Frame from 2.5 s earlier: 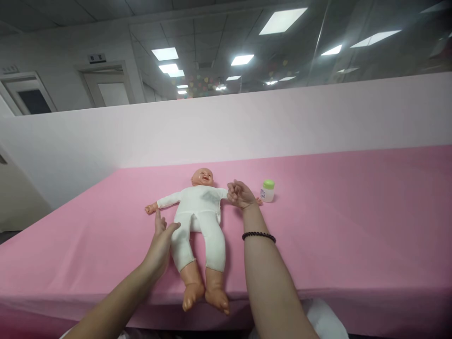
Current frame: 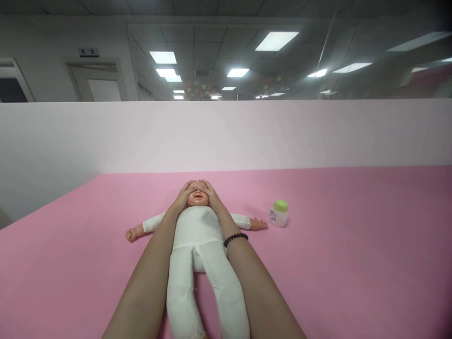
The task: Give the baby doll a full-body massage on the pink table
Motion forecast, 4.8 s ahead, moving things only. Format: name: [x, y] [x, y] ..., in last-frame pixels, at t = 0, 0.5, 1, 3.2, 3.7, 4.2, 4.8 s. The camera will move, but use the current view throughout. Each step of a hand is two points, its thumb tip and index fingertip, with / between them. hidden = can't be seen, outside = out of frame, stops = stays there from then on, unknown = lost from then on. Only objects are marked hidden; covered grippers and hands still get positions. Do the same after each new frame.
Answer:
left hand: [197, 187]/[196, 182] [197, 187]/[196, 182] [196, 184]/[196, 182] [198, 187]/[196, 181] [197, 186]/[196, 182] [196, 185]/[196, 181] [199, 203]/[195, 181]

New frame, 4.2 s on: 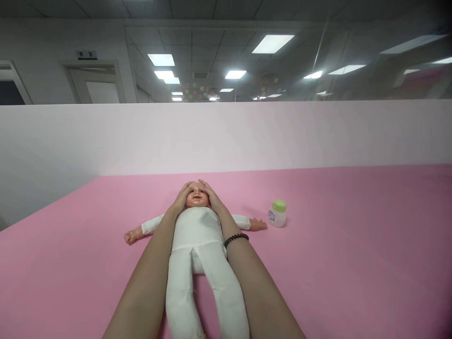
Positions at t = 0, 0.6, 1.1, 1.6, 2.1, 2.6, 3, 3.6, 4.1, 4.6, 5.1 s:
left hand: [195, 186]/[195, 183] [199, 204]/[194, 182] [197, 203]/[193, 182] stops
right hand: [200, 187]/[198, 180] [207, 187]/[203, 185] [207, 187]/[203, 185] [206, 187]/[201, 186] [204, 189]/[200, 187] [204, 190]/[199, 188] [203, 190]/[199, 188] [203, 189]/[199, 188] [201, 193]/[199, 185] [200, 203]/[203, 182] [201, 203]/[202, 182]

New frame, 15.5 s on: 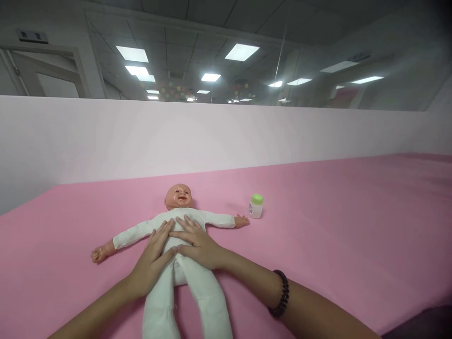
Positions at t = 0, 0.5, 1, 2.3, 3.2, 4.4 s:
left hand: [174, 245]/[174, 221] [168, 256]/[182, 246] [169, 246]/[173, 226] [168, 249]/[180, 235] [169, 248]/[179, 231] [169, 240]/[162, 223]
right hand: [175, 249]/[165, 232] [183, 239]/[174, 236] [184, 235]/[187, 215] [182, 241]/[172, 228] [181, 240]/[172, 226] [184, 238]/[185, 221]

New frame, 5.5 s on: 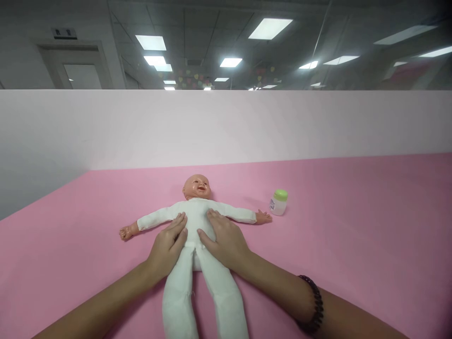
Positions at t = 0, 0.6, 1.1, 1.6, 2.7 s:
left hand: [187, 230]/[189, 216] [188, 235]/[196, 214] [181, 227]/[185, 208] [166, 220]/[166, 206] unknown
right hand: [199, 230]/[205, 212] [200, 230]/[196, 208] [207, 217]/[209, 201] [219, 214]/[215, 205] unknown

